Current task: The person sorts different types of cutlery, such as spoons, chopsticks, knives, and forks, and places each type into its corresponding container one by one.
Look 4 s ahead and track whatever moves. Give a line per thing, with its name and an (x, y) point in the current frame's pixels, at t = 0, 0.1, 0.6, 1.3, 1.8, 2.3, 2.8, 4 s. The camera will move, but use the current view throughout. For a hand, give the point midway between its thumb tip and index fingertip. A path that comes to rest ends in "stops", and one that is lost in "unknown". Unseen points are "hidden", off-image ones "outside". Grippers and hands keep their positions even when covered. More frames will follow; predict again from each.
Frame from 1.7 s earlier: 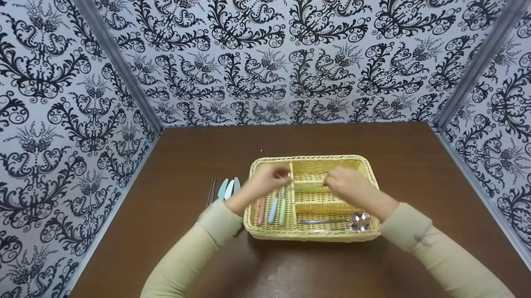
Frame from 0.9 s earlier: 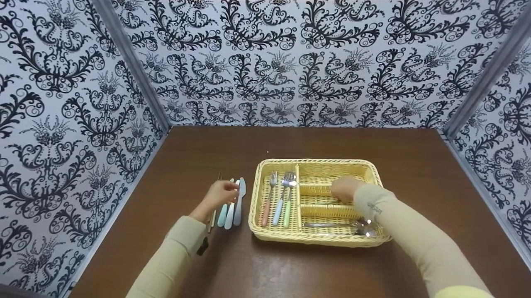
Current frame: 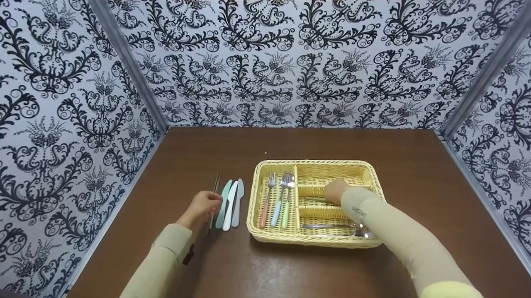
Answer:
pink-handled chopstick: (213, 202) (213, 202) (213, 202) (213, 201) (213, 203) (212, 207) (222, 181) (317, 201)
left hand: (222, 203) (222, 203) (215, 212) (210, 218) (208, 224) (208, 222) (220, 206) (301, 220)
right hand: (337, 200) (337, 199) (346, 187) (397, 204) (402, 206) (404, 209) (408, 197) (333, 191)

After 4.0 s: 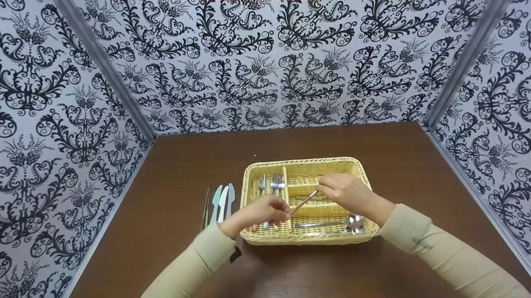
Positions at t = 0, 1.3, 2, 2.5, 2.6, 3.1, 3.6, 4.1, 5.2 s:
pink-handled chopstick: (305, 200) (321, 198) (321, 205) (321, 205) (321, 205) (321, 205) (321, 205) (321, 205) hidden
pink-handled chopstick: (205, 212) (206, 208) (205, 211) (207, 210) (207, 210) (207, 212) (205, 218) (236, 187) (294, 214)
left hand: (291, 220) (208, 215) (205, 227) (202, 230) (202, 231) (202, 225) (208, 225) (239, 200) (300, 220)
right hand: (321, 189) (331, 202) (338, 197) (382, 185) (387, 187) (388, 188) (389, 188) (358, 175) (309, 199)

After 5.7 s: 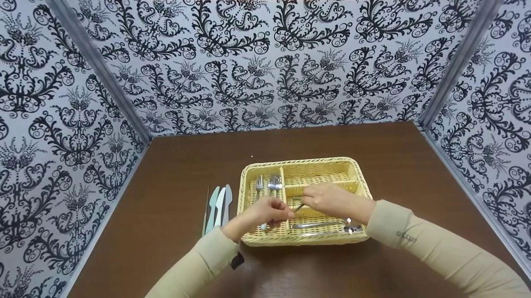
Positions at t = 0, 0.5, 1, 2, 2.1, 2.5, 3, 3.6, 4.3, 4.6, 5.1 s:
pink-handled chopstick: (300, 206) (319, 193) (316, 198) (319, 200) stops
green-handled chopstick: (206, 211) (206, 211) (206, 211) (206, 211) (206, 211) (208, 211) (207, 212) (207, 212) (235, 186) (283, 185) (300, 199)
left hand: (292, 220) (247, 200) (229, 206) (207, 220) (205, 223) (206, 226) (206, 227) (206, 227) (239, 203) (275, 208) (291, 214)
right hand: (307, 203) (329, 194) (325, 197) (330, 193) unknown

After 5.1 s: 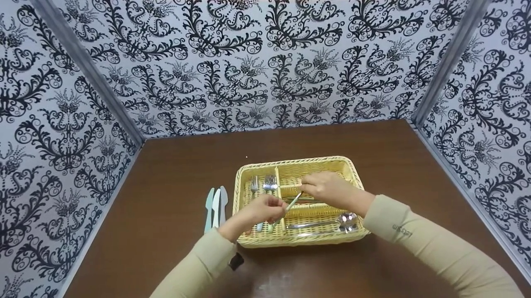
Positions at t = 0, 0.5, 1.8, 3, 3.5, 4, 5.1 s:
green-handled chopstick: (295, 199) (315, 180) (314, 199) stops
mint green knife: (209, 212) (209, 212) (209, 212) (209, 213) (208, 213) (202, 202) (300, 183)
left hand: (287, 215) (248, 196) (208, 218) (206, 227) (207, 227) (203, 218) (294, 196)
right hand: (304, 190) (324, 181) (325, 201) (337, 194) (361, 193) (361, 193) (303, 185)

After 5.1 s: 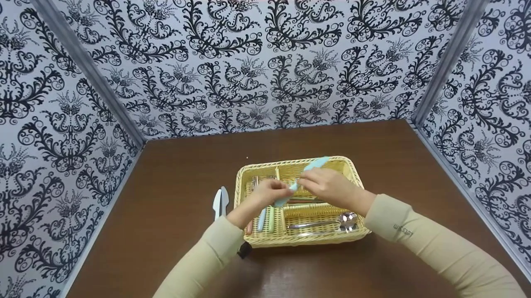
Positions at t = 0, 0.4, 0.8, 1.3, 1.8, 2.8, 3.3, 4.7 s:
mint green knife: (300, 182) (304, 183) (316, 165) (317, 178) stops
white knife: (217, 212) (217, 212) (217, 212) (217, 212) (217, 212) (217, 212) (217, 213) (229, 185)
left hand: (294, 195) (294, 194) (249, 183) (219, 196) (213, 200) (211, 227) (214, 228) (231, 203)
right hand: (303, 184) (301, 186) (309, 170) (313, 180) (314, 181) (360, 184) (369, 194) (360, 183)

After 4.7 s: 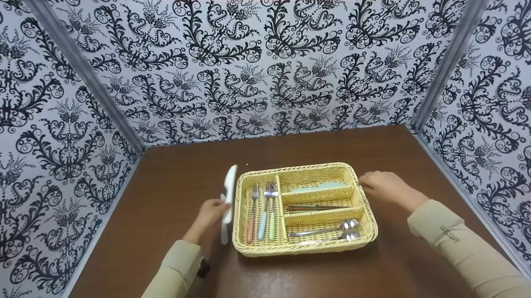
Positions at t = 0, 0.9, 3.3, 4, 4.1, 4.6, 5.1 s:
white knife: (229, 195) (306, 202) (317, 183) stops
left hand: (231, 212) (300, 216) (214, 225) (217, 234) (218, 234) (223, 233) (225, 234)
right hand: (361, 190) (304, 202) (321, 186) (347, 190) (352, 193) (363, 201) (363, 203)

